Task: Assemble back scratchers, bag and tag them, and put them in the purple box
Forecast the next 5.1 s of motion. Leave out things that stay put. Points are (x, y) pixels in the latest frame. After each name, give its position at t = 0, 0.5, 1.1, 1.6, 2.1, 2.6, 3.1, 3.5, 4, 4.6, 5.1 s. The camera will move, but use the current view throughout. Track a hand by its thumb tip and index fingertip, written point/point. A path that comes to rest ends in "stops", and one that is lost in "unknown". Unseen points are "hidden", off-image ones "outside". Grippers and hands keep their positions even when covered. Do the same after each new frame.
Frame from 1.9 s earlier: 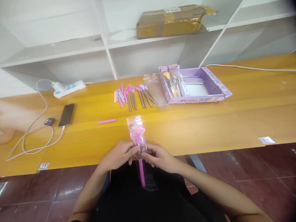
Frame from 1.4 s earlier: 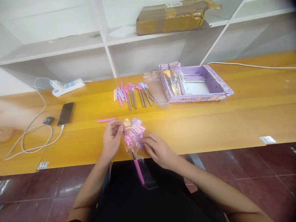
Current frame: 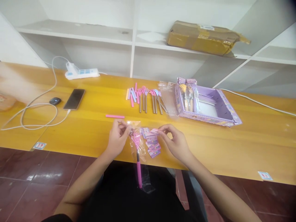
pink printed tag card: (155, 131) (138, 127) (136, 115) (136, 113) (135, 117) (134, 122) (134, 124) (134, 124) (136, 124) (136, 126) (133, 125)
left hand: (130, 126)/(125, 127) (132, 129)/(132, 121) (134, 134)/(136, 118) (131, 134)/(136, 116) (124, 132)/(131, 115) (125, 133)/(133, 115) (126, 134)/(133, 115) (127, 135)/(134, 115) (133, 136)/(131, 114) (134, 131)/(138, 123) (132, 126)/(136, 125)
right hand: (159, 131)/(159, 133) (145, 133)/(141, 132) (140, 115)/(142, 115) (141, 113)/(141, 112) (140, 114)/(138, 115) (139, 120)/(134, 119) (141, 127)/(134, 123) (142, 125)/(134, 122) (145, 127)/(135, 121) (145, 134)/(137, 130) (143, 139)/(134, 138)

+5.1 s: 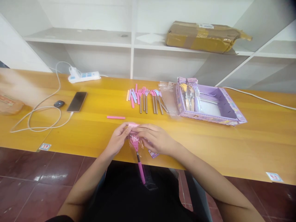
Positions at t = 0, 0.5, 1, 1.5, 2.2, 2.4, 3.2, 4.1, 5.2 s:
pink back scratcher in clear bag: (138, 157) (139, 156) (142, 157) (204, 103) (187, 95) (188, 94) (186, 94) (190, 94) (190, 94)
pink printed tag card: (133, 126) (135, 128) (139, 129) (236, 64) (182, 78) (182, 79) (184, 77) (187, 77) (187, 77)
pink handle sleeve: (116, 117) (116, 117) (116, 117) (116, 117) (116, 117) (116, 117) (116, 117) (116, 116) (119, 124)
left hand: (132, 127)/(136, 125) (132, 127)/(135, 123) (140, 140)/(143, 139) (144, 144)/(149, 144) (144, 142)/(148, 141) (144, 142)/(148, 141) (143, 143)/(147, 143) (112, 120)/(116, 113) (118, 125)/(121, 124)
right hand: (143, 140)/(135, 138) (149, 138)/(145, 139) (143, 171)/(145, 171) (191, 115)/(194, 118) (186, 99)/(186, 98) (189, 101)/(189, 95) (188, 97)/(188, 97) (157, 110)/(156, 106) (163, 103)/(163, 100)

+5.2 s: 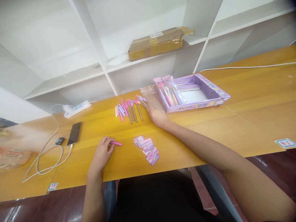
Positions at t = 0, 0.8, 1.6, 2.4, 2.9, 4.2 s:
pink handle sleeve: (114, 143) (129, 153) (137, 151) (140, 154) (139, 154) (131, 151)
telescopic rod with pink claw: (146, 107) (184, 133) (183, 151) (180, 145) (181, 148) (166, 141)
left hand: (112, 144)/(115, 142) (132, 154)/(133, 155) (133, 152)/(133, 150) (135, 155)/(139, 153) (136, 155)/(139, 153) (130, 152)/(128, 150)
right hand: (148, 109)/(149, 106) (165, 135)/(162, 142) (170, 147)/(162, 150) (166, 142)/(160, 151) (165, 145)/(158, 153) (181, 129)/(180, 131)

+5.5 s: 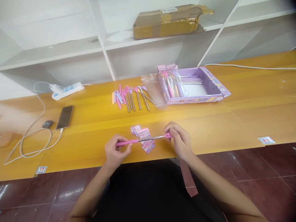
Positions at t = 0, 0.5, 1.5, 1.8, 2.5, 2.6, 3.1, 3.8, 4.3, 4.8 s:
pink handle sleeve: (127, 142) (128, 144) (130, 142) (124, 143) (131, 146) (132, 148) (102, 144) (76, 149) (80, 148) (103, 142)
telescopic rod with pink claw: (158, 137) (153, 140) (150, 139) (145, 139) (146, 143) (147, 145) (147, 137) (159, 139) (160, 135) (146, 131)
left hand: (130, 143)/(126, 143) (132, 144)/(128, 143) (133, 143)/(129, 142) (126, 145)/(124, 142) (136, 146)/(131, 149) (136, 146)/(131, 150) (102, 139)/(99, 145) (76, 141)/(74, 149) (78, 141)/(79, 148) (102, 138)/(101, 144)
right hand: (170, 128)/(165, 133) (161, 132)/(156, 138) (157, 133)/(152, 134) (156, 140)/(149, 137) (152, 145)/(148, 142) (153, 145)/(149, 145) (181, 133)/(174, 133) (234, 130)/(230, 125) (228, 125)/(225, 119) (181, 125)/(176, 122)

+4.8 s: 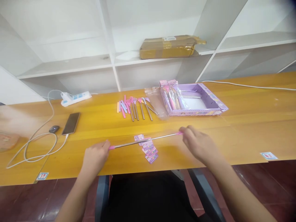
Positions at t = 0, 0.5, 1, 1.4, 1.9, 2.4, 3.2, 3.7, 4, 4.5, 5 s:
pink handle sleeve: (108, 149) (126, 149) (126, 150) (128, 150) (84, 150) (84, 151) (85, 152) (127, 145) (132, 146) (129, 149) (129, 150)
telescopic rod with pink claw: (151, 139) (141, 146) (141, 147) (144, 148) (157, 141) (158, 144) (156, 144) (150, 139) (145, 142) (144, 146) (144, 148)
left hand: (107, 144)/(106, 150) (123, 146)/(123, 152) (124, 147)/(123, 153) (125, 148)/(124, 154) (86, 144)/(87, 148) unknown
right hand: (185, 136)/(179, 133) (147, 147)/(150, 146) (149, 148)/(145, 145) (154, 148)/(151, 149) (213, 131)/(213, 134) (218, 137)/(223, 138) (224, 145)/(208, 133) (170, 139)/(161, 136) (154, 144)/(149, 145) (153, 147)/(149, 148) (153, 147)/(149, 148)

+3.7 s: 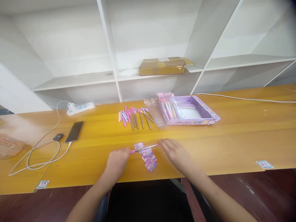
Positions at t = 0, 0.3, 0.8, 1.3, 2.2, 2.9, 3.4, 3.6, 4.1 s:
pink handle sleeve: (128, 153) (132, 154) (130, 157) (130, 159) (91, 163) (94, 161) (109, 162) (125, 159) (128, 154)
telescopic rod with pink claw: (150, 147) (145, 150) (144, 154) (144, 156) (161, 155) (163, 149) (159, 147) (153, 146) (139, 146)
left hand: (122, 153)/(123, 156) (130, 154)/(131, 157) (130, 155)/(128, 160) (129, 157)/(128, 161) (95, 159)/(90, 166) (96, 158)/(91, 165) (110, 159)/(107, 165) (126, 158)/(123, 162) (129, 153)/(128, 158)
right hand: (169, 147)/(159, 144) (153, 152)/(149, 153) (153, 155)/(148, 156) (153, 155)/(148, 156) (221, 151)/(210, 147) (220, 140)/(222, 138) unknown

